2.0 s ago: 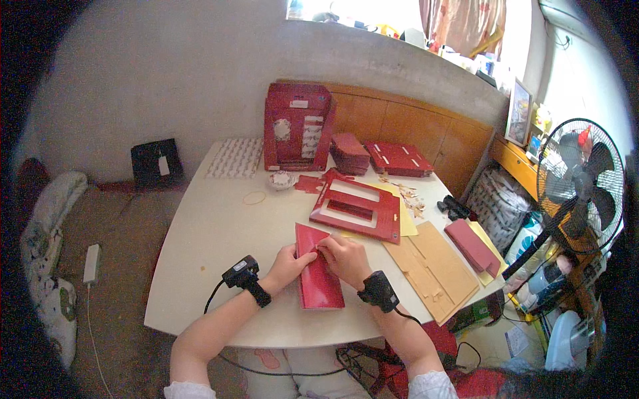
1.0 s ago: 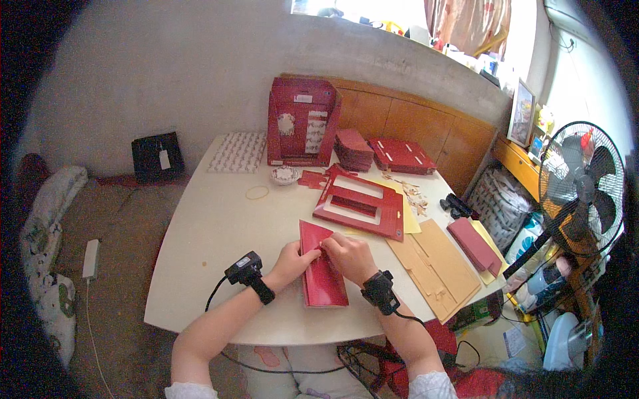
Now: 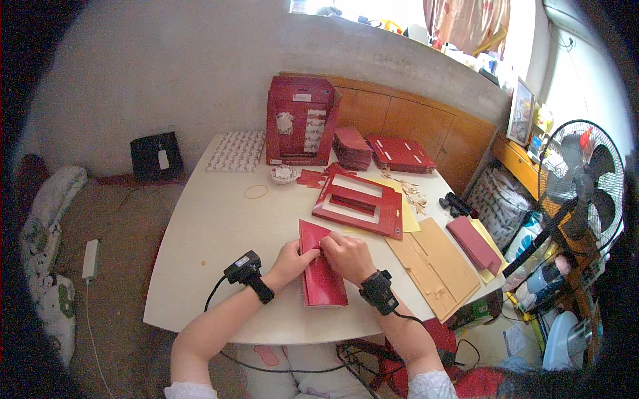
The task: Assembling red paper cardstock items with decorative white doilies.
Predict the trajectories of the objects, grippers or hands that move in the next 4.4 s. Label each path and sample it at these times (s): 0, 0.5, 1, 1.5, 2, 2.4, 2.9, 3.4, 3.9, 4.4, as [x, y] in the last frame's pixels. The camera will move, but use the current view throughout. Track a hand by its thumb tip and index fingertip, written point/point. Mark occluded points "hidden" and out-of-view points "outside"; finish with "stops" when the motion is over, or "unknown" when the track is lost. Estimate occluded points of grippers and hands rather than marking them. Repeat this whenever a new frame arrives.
red folded card stack: [323, 265] [319, 260] [316, 257] [316, 256] [317, 256] [314, 254] [311, 252] [312, 251] [290, 233] [284, 232]
left hand: [317, 250]/[316, 248] [313, 247]/[315, 246] [307, 243]/[308, 245] [307, 242]/[308, 242] [308, 242]/[310, 241] [305, 239]/[306, 242] [302, 236]/[304, 239] [302, 235]/[304, 238] [279, 219]/[280, 223] [271, 218]/[273, 222]
right hand: [326, 249]/[328, 244] [347, 231]/[350, 230] [357, 229]/[361, 228] [359, 231]/[358, 230] [359, 232]/[362, 232] [361, 233]/[359, 233] [364, 231]/[360, 229] [358, 228]/[360, 225] [308, 198]/[311, 192] [295, 186]/[293, 180]

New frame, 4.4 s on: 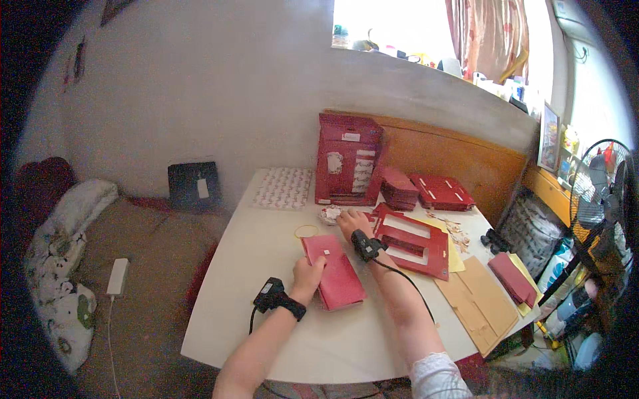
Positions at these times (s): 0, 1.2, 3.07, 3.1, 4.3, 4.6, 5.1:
red folded card stack: [333, 272] [335, 270] [345, 275] [347, 276] [361, 283] [365, 285] [361, 290]
white floral paper doily: [332, 214] [370, 222] [383, 276] [381, 277] [370, 275] [369, 274] [361, 275]
left hand: [321, 258]/[322, 262] [324, 255]/[323, 259] [336, 263]/[338, 261] [339, 264]/[341, 261] unknown
right hand: [342, 226]/[341, 219] [385, 225]/[382, 228] [389, 266]/[387, 268] [388, 266]/[387, 269] [383, 274]/[385, 270] [382, 274]/[387, 268] [382, 273]/[395, 260]

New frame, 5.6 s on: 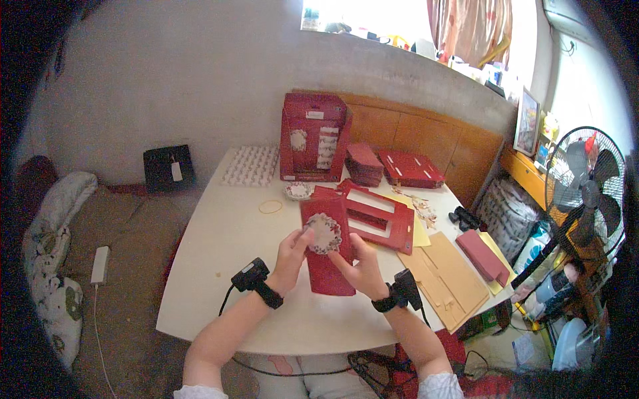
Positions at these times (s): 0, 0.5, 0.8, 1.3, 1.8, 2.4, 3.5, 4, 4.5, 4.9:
red folded card stack: [327, 249] [319, 254] [329, 265] [330, 267] [330, 267] [332, 267] [309, 253] stops
left hand: [310, 234]/[313, 229] [320, 243]/[323, 238] [328, 253]/[330, 246] [327, 255]/[328, 248] [327, 253]/[328, 248] [327, 254]/[329, 251] [299, 237]/[304, 239] [298, 237]/[302, 239] [293, 235]/[296, 237] [294, 236]/[297, 238]
right hand: [331, 256]/[333, 238] [329, 258]/[328, 243] [336, 253]/[336, 246] [339, 257]/[334, 249] [339, 257]/[335, 248] [347, 247]/[349, 242] [372, 251]/[378, 248] [371, 249]/[377, 249] [331, 224]/[335, 219] [304, 203]/[305, 196]

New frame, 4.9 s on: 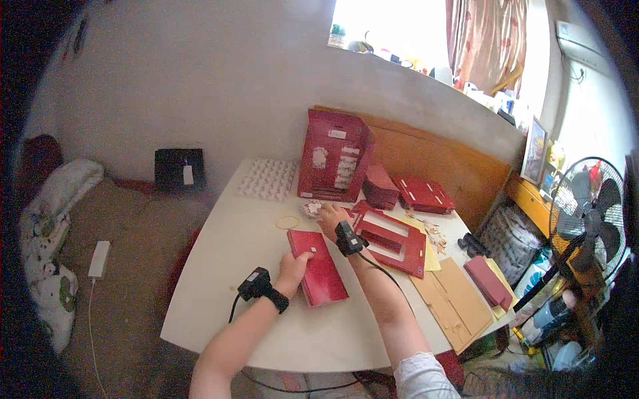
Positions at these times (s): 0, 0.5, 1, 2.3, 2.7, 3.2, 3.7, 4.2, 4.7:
red folded card stack: [318, 268] [319, 266] [316, 266] [321, 270] [324, 271] [338, 274] [344, 278] [347, 281] [342, 282]
white floral paper doily: [315, 208] [315, 208] [315, 207] [366, 261] [369, 262] [351, 274] [355, 266] [353, 267] [345, 268]
left hand: [308, 252]/[310, 255] [309, 252]/[313, 254] [308, 252]/[311, 255] [315, 256]/[290, 236] [318, 256]/[298, 238] [335, 264]/[323, 244] [333, 260]/[338, 257] [329, 260]/[340, 254] [341, 266]/[341, 260]
right hand: [319, 220]/[320, 213] [321, 217]/[322, 216] [332, 208]/[331, 207] [364, 269]/[372, 247] [368, 265]/[366, 253] [359, 270]/[361, 267] [362, 266]/[364, 269] [359, 268]/[365, 274] [356, 270]/[371, 267]

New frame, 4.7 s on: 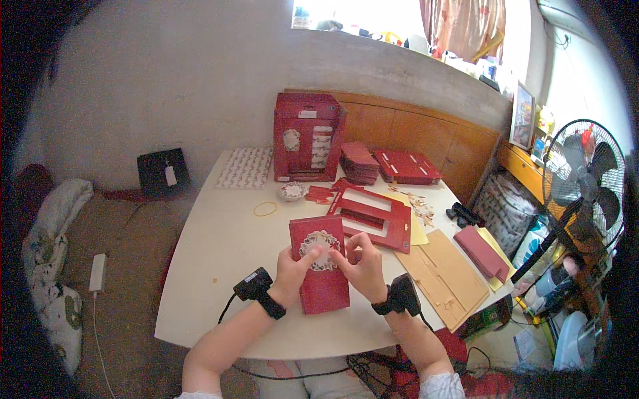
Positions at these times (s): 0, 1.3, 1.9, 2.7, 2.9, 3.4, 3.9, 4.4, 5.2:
red folded card stack: [321, 265] [321, 255] [332, 247] [330, 292] [359, 252] [411, 199] [417, 199] [422, 198] [386, 225]
white floral paper doily: [319, 250] [321, 251] [336, 239] [346, 285] [378, 250] [422, 216] [428, 215] [432, 215] [397, 230]
red windowed packaging sleeve: [369, 214] [369, 214] [369, 214] [369, 214] [369, 214] [365, 217] [366, 211] [320, 239] [300, 261]
left hand: [318, 248]/[318, 242] [326, 254]/[319, 238] [329, 267]/[329, 254] [321, 296]/[319, 293] [310, 249]/[315, 255] [346, 243]/[351, 228] [351, 240]/[358, 230] [291, 267]/[298, 255] [308, 269]/[309, 248]
right hand: [333, 251]/[349, 247] [327, 256]/[331, 235] [338, 247]/[343, 226] [348, 282]/[346, 263] [385, 248]/[384, 234] [424, 218]/[427, 208] [429, 219]/[430, 209] [435, 219]/[436, 209] [400, 229]/[404, 220]

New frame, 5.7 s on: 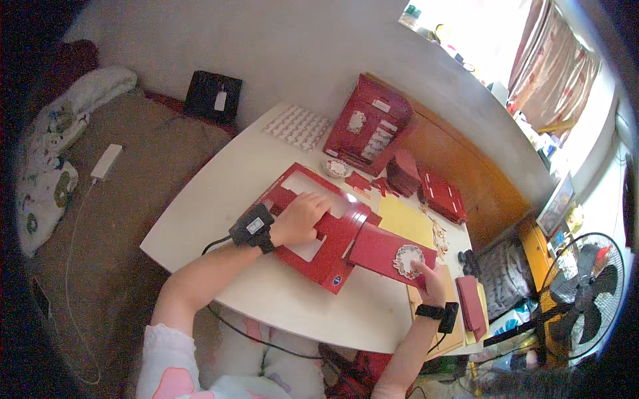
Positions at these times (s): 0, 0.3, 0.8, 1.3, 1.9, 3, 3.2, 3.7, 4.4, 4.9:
red folded card stack: [391, 254] [386, 261] [395, 248] [402, 248] [402, 247] [395, 242] [392, 242] [381, 223] [371, 223] [362, 219]
white floral paper doily: [409, 260] [402, 264] [410, 257] [413, 257] [413, 257] [404, 251] [402, 253] [411, 248] [388, 239] [381, 234]
red windowed packaging sleeve: [313, 226] [317, 220] [315, 226] [319, 212] [324, 211] [330, 210] [334, 215] [356, 226] [360, 234] [358, 235]
left hand: [315, 227]/[326, 211] [323, 230]/[332, 216] [334, 252]/[343, 232] [332, 249]/[343, 234] [333, 248]/[343, 237] [298, 165]/[291, 156] [302, 166]/[299, 162] [330, 206]/[313, 162] [333, 212]/[322, 173] [325, 207]/[322, 179]
right hand: [414, 261]/[415, 252] [408, 264]/[411, 250] [415, 258]/[419, 247] [417, 258]/[425, 245] [417, 258]/[426, 245] [409, 256]/[417, 244] [407, 256]/[415, 245] [416, 249]/[424, 242] [414, 254]/[429, 248] [408, 254]/[413, 242]

